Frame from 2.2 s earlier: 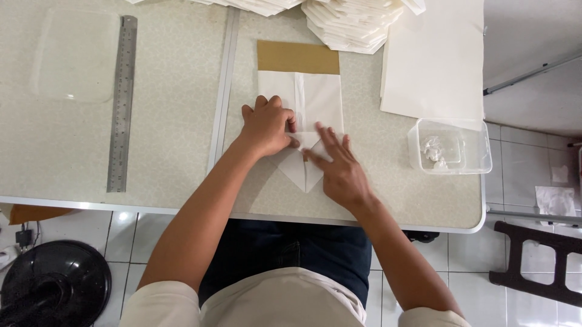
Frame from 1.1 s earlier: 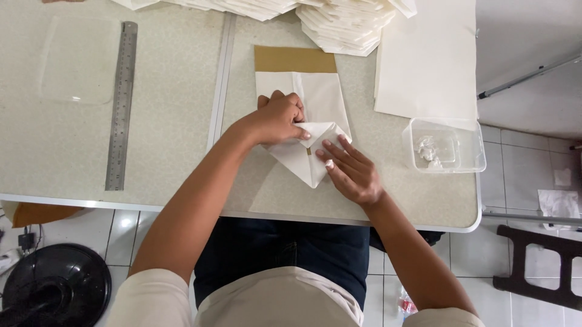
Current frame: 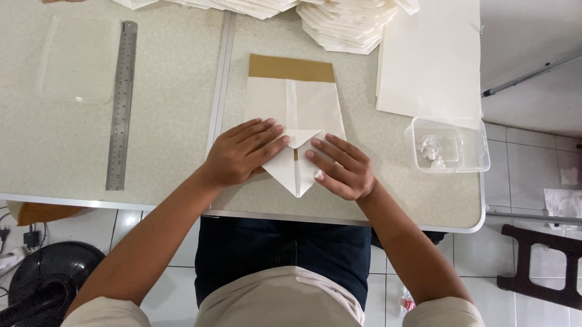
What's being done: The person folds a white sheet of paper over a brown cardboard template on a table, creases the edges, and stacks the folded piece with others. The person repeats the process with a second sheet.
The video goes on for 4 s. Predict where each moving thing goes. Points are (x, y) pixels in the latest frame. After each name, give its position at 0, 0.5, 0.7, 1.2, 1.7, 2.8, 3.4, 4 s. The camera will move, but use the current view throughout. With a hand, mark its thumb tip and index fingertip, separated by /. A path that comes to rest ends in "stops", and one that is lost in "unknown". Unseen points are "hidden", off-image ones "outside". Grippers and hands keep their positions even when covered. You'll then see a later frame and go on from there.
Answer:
brown cardboard template: (292, 70) (294, 92) (296, 94) (292, 72) stops
left hand: (280, 171)/(291, 139) (280, 180)/(293, 162) (288, 179)/(294, 166) (289, 167)/(286, 167) (289, 162)/(285, 165) (280, 162)/(280, 151) (273, 176)/(275, 155) (270, 180)/(277, 140)
right hand: (317, 175)/(310, 179) (338, 182)/(328, 167) (340, 178)/(361, 184) (309, 165)/(314, 143) (302, 160)/(301, 127) (299, 159)/(299, 115) (309, 175)/(301, 128) (318, 178)/(317, 124)

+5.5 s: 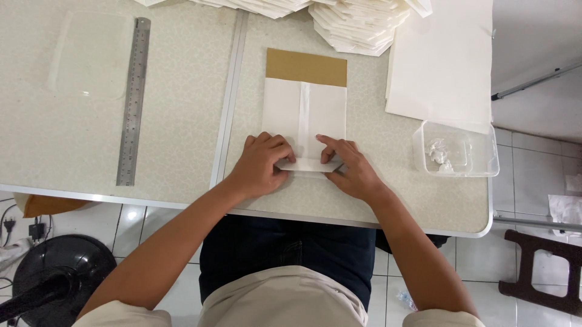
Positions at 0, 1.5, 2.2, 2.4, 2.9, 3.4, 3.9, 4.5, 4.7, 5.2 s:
white folded paper bag: (304, 127) (303, 135) (300, 133) (300, 133) (302, 133) (308, 143) (328, 107) (320, 111) (315, 111) (295, 100)
brown cardboard template: (306, 69) (306, 69) (306, 69) (306, 69) (306, 69) (317, 83) (389, 80) (394, 108) (389, 108) (376, 97)
left hand: (286, 171)/(289, 165) (298, 181)/(282, 105) (292, 182)/(276, 101) (292, 183)/(275, 101) (292, 185)/(277, 104) (277, 186)/(291, 111) (286, 139)/(269, 104) (264, 114)/(263, 125) (260, 113)/(259, 123) (242, 105)/(241, 107)
right hand: (326, 172)/(319, 140) (352, 142)/(348, 104) (315, 84)/(305, 47) (315, 65)/(305, 31) (336, 55)/(320, 11) (338, 88)/(348, 39) (410, 79)/(457, 32) (406, 113)/(456, 92) (403, 111)/(455, 89) (401, 97)/(445, 74)

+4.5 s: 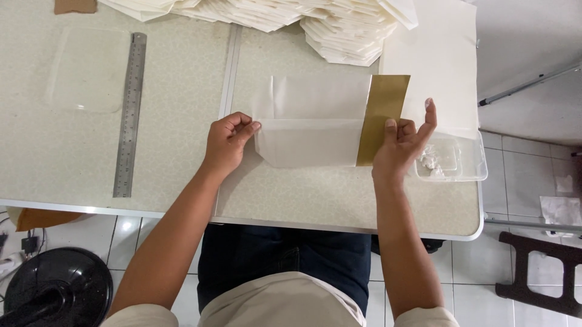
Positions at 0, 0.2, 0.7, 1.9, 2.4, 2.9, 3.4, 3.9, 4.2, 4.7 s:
white folded paper bag: (311, 121) (306, 121) (287, 111) (292, 132) (305, 148) (305, 149) (307, 148) (307, 154) (308, 152) (324, 147)
brown cardboard template: (380, 118) (375, 118) (363, 107) (361, 140) (361, 118) (369, 139) (369, 139) (369, 139) (369, 139) (273, 157)
left hand: (258, 125)/(257, 136) (254, 124)/(252, 133) (236, 116)/(235, 118) (237, 111)/(240, 118) (287, 145)/(284, 114) (284, 148)/(277, 115) (271, 139)/(266, 113) (267, 142)/(267, 113) (269, 143)/(269, 114) (281, 162)/(283, 128)
right hand: (393, 122)/(438, 101) (390, 120)/(437, 99) (388, 106)/(428, 85) (373, 141)/(402, 107) (346, 144)/(366, 114) (274, 196)/(306, 142) (307, 179)/(347, 139) (324, 130)/(343, 81) (326, 123)/(329, 76) (344, 116)/(336, 78)

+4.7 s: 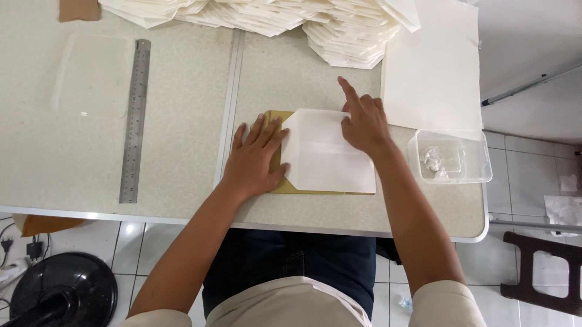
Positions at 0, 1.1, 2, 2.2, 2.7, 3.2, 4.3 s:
white folded paper bag: (328, 151) (328, 151) (333, 154) (332, 154) (331, 155) (331, 155) outside
brown cardboard template: (280, 163) (283, 176) stops
left hand: (286, 166)/(287, 132) (272, 154)/(285, 129) (276, 154)/(285, 132) (273, 155)/(285, 132) (287, 150)/(278, 123) (294, 134)/(289, 127) outside
right hand: (349, 119)/(341, 81) (284, 125)/(312, 77) (274, 159)/(306, 103) (276, 175)/(300, 114) (331, 146)/(377, 110) (357, 139)/(389, 111) (380, 134)/(398, 109)

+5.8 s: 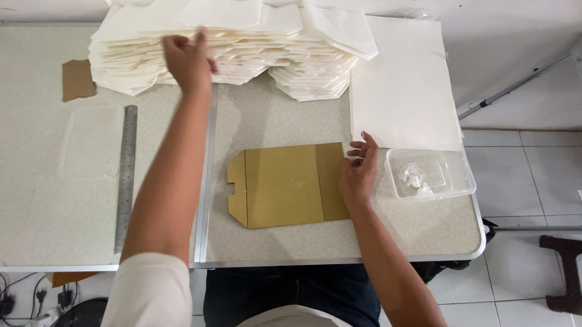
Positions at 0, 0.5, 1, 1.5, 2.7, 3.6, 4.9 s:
brown cardboard template: (289, 185) (289, 184) (292, 180) (283, 177) (270, 193) stops
left hand: (201, 28)/(189, 43) (291, 151)/(281, 147) (272, 152)/(266, 154) (253, 167)/(248, 155) (251, 172)/(249, 155) (251, 173)/(248, 156) (254, 184)/(252, 166)
right hand: (352, 163)/(361, 135) (345, 165)/(358, 136) (347, 167)/(352, 146) (359, 154)/(376, 128) (414, 125)/(445, 92) (366, 146)/(351, 107) (352, 144)/(363, 107)

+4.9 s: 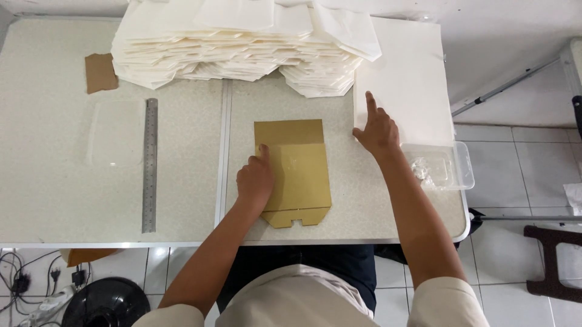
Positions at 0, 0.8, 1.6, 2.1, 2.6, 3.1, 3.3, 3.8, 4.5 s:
flat white paper sheet: (402, 80) (402, 80) (402, 80) (402, 80) (402, 80) (402, 80) (402, 80) (399, 79) (403, 96)
right hand: (357, 131)/(369, 96) (363, 148)/(354, 107) (363, 144)/(349, 117) (364, 136)/(355, 109) (363, 138)/(360, 109) (373, 143)/(367, 108) (372, 146)/(367, 110) (372, 141)/(364, 112) (424, 83)/(432, 55)

